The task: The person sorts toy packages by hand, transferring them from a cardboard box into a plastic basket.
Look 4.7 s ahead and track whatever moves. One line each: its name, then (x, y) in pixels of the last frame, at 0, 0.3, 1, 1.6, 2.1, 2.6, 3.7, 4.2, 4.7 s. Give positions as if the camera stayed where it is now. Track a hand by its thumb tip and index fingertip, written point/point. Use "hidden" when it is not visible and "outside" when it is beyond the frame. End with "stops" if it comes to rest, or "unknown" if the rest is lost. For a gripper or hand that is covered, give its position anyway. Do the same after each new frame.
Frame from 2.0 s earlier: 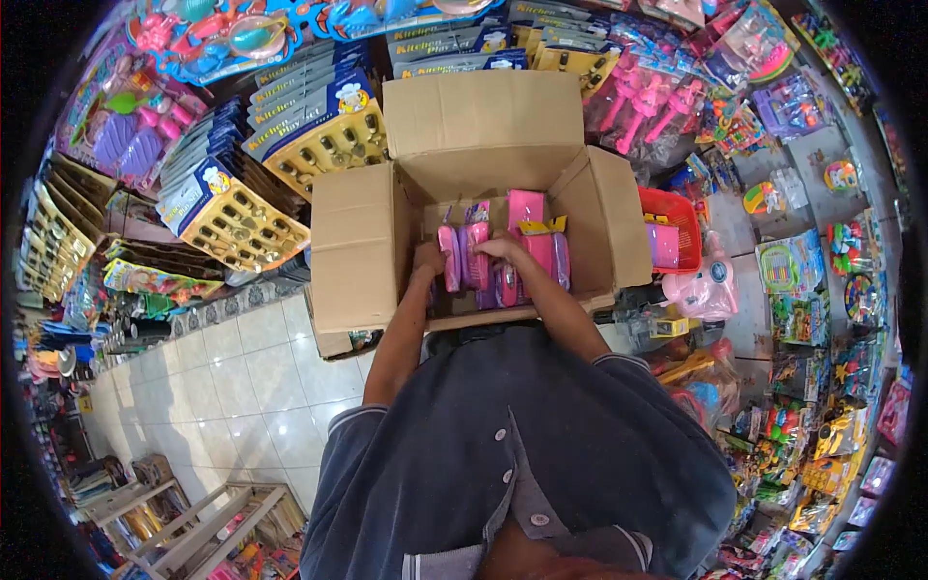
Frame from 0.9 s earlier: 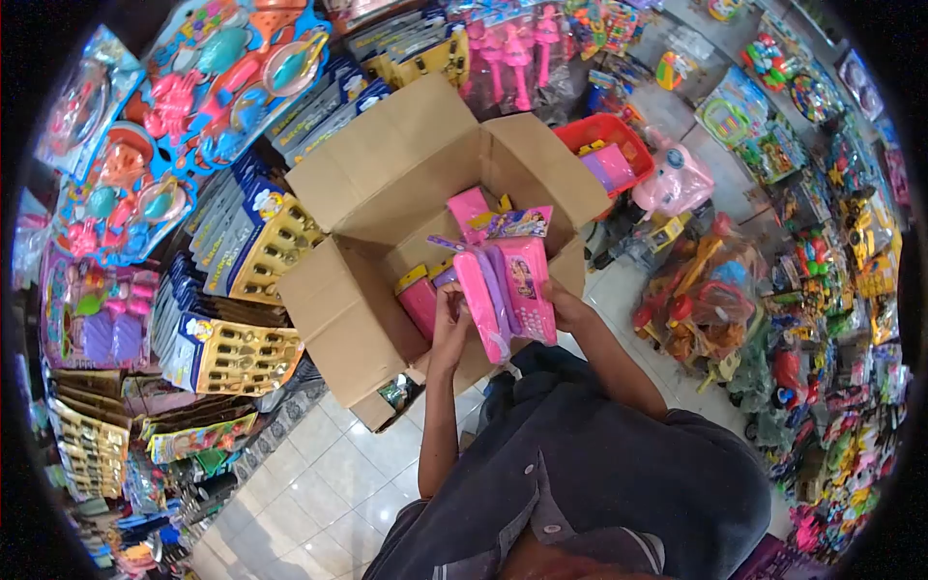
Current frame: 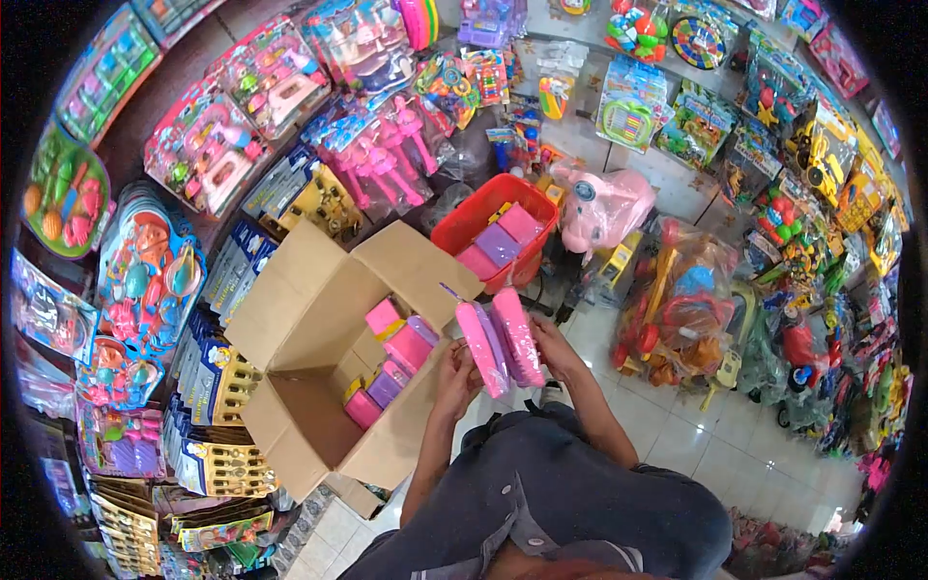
pink and purple toy packages: (484, 347) (531, 315) (545, 291) (481, 221) (478, 244) (484, 257) (490, 251) stops
pink toy package: (518, 338) (559, 317) (578, 292) (549, 212) (514, 209) (521, 217) (496, 221) (461, 229) (466, 241)
left hand: (468, 349)/(467, 339) (518, 313)/(512, 307) (541, 284)/(528, 280) (477, 215)/(453, 215) (471, 243)/(443, 239) (475, 259)/(448, 254) (468, 230)/(459, 233) (458, 219)/(454, 226) (476, 261)/(458, 250)
right hand: (527, 314)/(511, 319) (577, 295)/(567, 297) (586, 266)/(580, 273) (548, 192)/(547, 197) (511, 190)/(513, 197) (519, 199)/(523, 204) (498, 200)/(503, 211) (468, 224)/(468, 228) (477, 239)/(478, 236)

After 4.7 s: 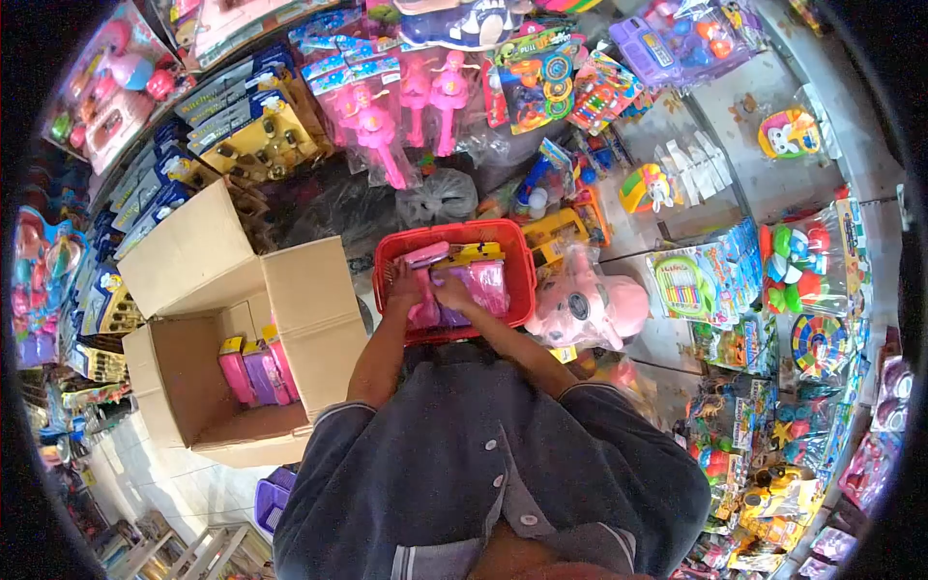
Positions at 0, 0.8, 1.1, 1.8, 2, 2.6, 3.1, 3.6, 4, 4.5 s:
left hand: (417, 290)/(409, 262) (443, 293)/(408, 272) (443, 296)/(409, 274) (439, 295)/(413, 278) (448, 344)/(448, 328) (414, 426)/(409, 421) (390, 462)/(384, 457) (357, 476)/(357, 473) (331, 486)/(331, 480) (282, 507)/(291, 498)
right hand: (429, 284)/(436, 274) (460, 316)/(465, 284) (456, 325)/(464, 284) (472, 324)/(477, 297) (491, 356)/(494, 338) (487, 435)/(487, 433) (481, 424)/(487, 421) (425, 407)/(427, 403) (379, 450)/(387, 441) (282, 503)/(282, 495)

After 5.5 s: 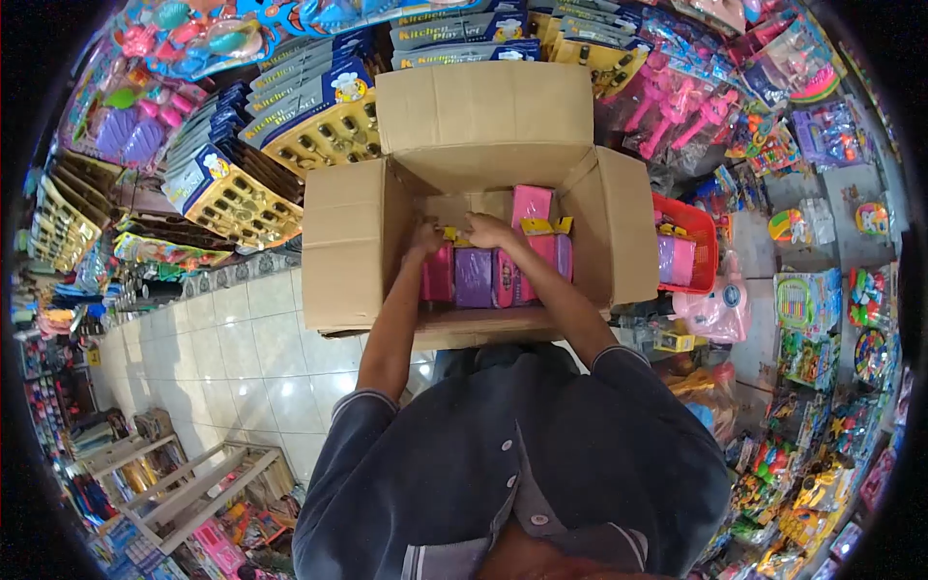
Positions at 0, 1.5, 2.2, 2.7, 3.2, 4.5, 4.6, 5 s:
pink and purple toy packages: (455, 273) (460, 257) (558, 350) (643, 396) (669, 398) (682, 259) (677, 257) (662, 262)
left hand: (438, 230)/(429, 216) (445, 271)/(443, 232) (560, 357)/(584, 306) (661, 409)/(689, 367) (693, 414)/(710, 377) (701, 247)/(689, 230) (700, 247)/(689, 232) (675, 241)/(672, 209)
right hand: (456, 233)/(466, 220) (488, 249)/(500, 203) (616, 358)/(642, 330) (691, 413)/(711, 393) (705, 404)/(711, 389) (722, 240)/(721, 235) (711, 239)/(712, 235) (687, 250)/(701, 242)

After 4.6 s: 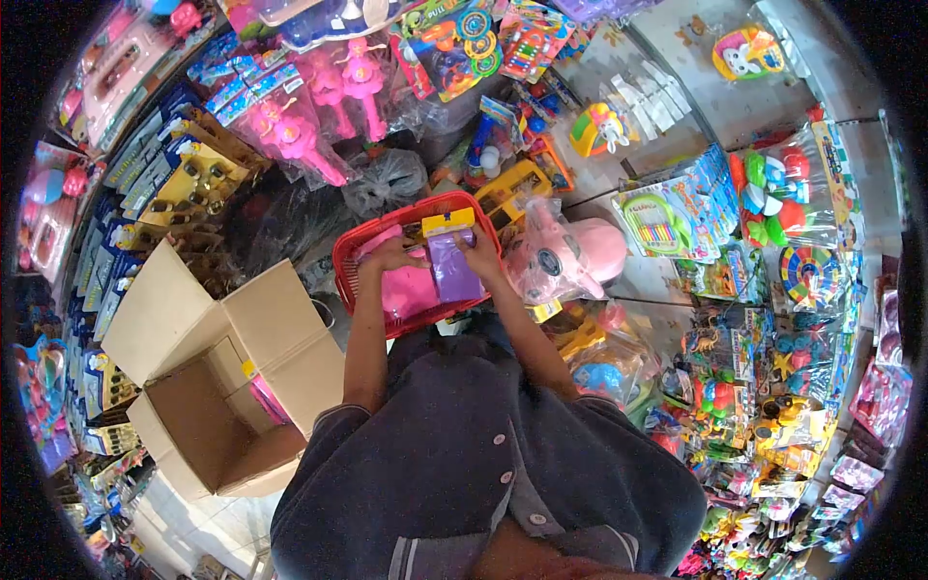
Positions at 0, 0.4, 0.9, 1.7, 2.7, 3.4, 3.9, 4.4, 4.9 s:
left hand: (428, 270)/(421, 246) (419, 258)/(397, 224) (429, 274)/(404, 246) (429, 272)/(401, 249) (434, 295)/(423, 268) (435, 389)/(427, 367) (398, 439)/(393, 437) (381, 471)/(378, 462) (345, 496)/(345, 488)
right hand: (454, 237)/(461, 224) (449, 251)/(468, 227) (448, 271)/(471, 245) (450, 268)/(470, 236) (448, 296)/(462, 267) (484, 394)/(487, 388) (471, 411)/(475, 403) (440, 412)/(450, 409) (368, 451)/(374, 439)

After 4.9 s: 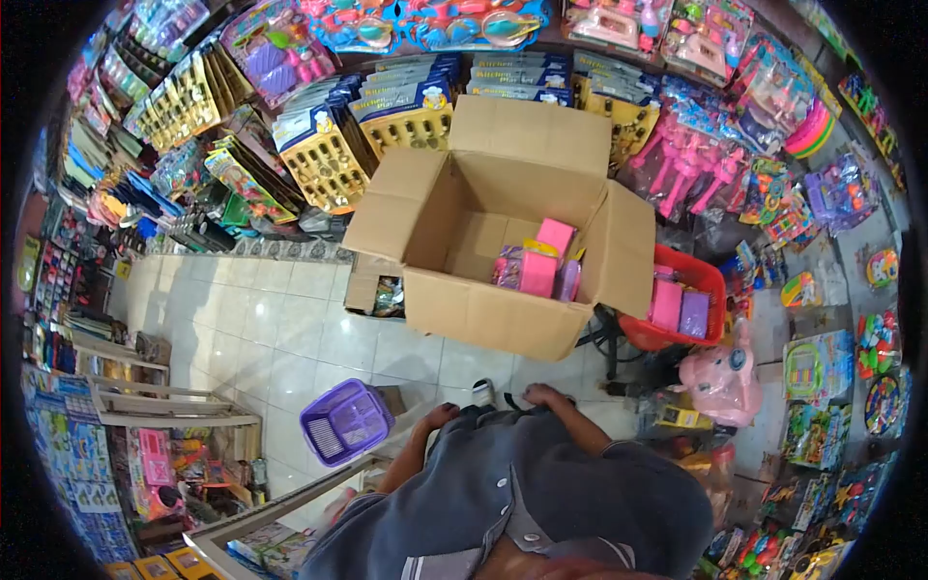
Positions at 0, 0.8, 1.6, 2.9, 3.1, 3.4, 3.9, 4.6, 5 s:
pink and purple toy packages: (538, 273) (538, 273) (532, 279) (532, 237) (560, 284) (586, 346) (673, 386) (721, 375) (721, 321)
left hand: (462, 410)/(461, 408) (470, 216)/(481, 222) (507, 275)/(499, 286) (500, 212)/(518, 223) (534, 253)/(544, 264) (578, 311)/(572, 307) (663, 353)/(658, 357) (702, 363)/(694, 357) (706, 306)/(696, 307)
right hand: (516, 397)/(525, 395) (539, 198)/(519, 205) (535, 262)/(557, 258) (569, 227)/(559, 236) (603, 275)/(590, 276) (626, 338)/(611, 335) (691, 376)/(675, 373) (729, 362)/(712, 357) (729, 317)/(712, 315)

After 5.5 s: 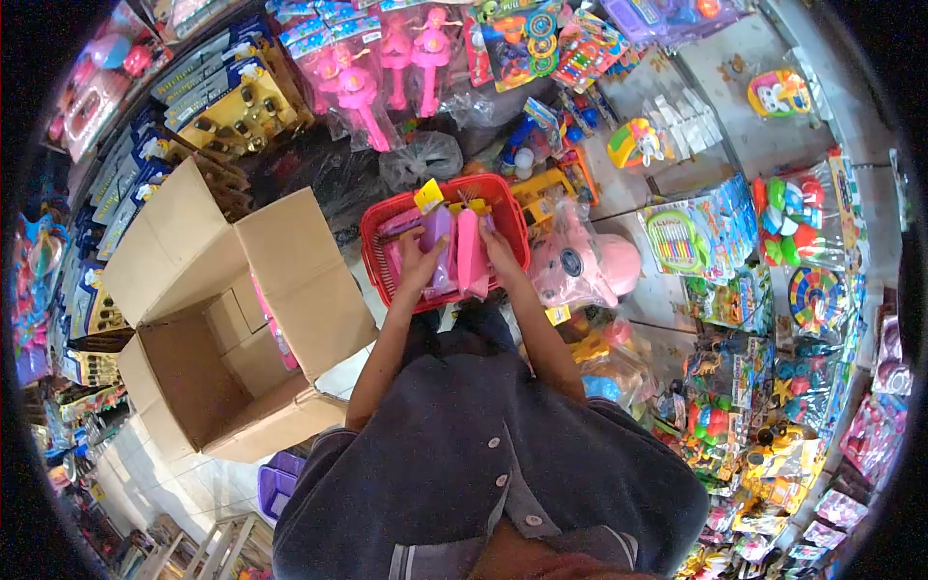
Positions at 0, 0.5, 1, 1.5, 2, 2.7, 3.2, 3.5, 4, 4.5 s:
left hand: (445, 235)/(422, 229) (435, 253)/(378, 241) (439, 259)/(378, 241) (439, 256)/(382, 232) (433, 252)/(378, 230) (433, 254)/(385, 226) (432, 256)/(378, 230) (435, 262)/(391, 235) (438, 263)/(395, 240) (441, 267)/(429, 230)
right hand: (483, 220)/(473, 225) (462, 227)/(491, 214) (463, 229)/(494, 207) (465, 229)/(497, 208) (465, 230)/(497, 209) (442, 267)/(434, 236) (460, 260)/(460, 222) (462, 249)/(460, 221) (469, 244)/(481, 214) (456, 247)/(470, 218)

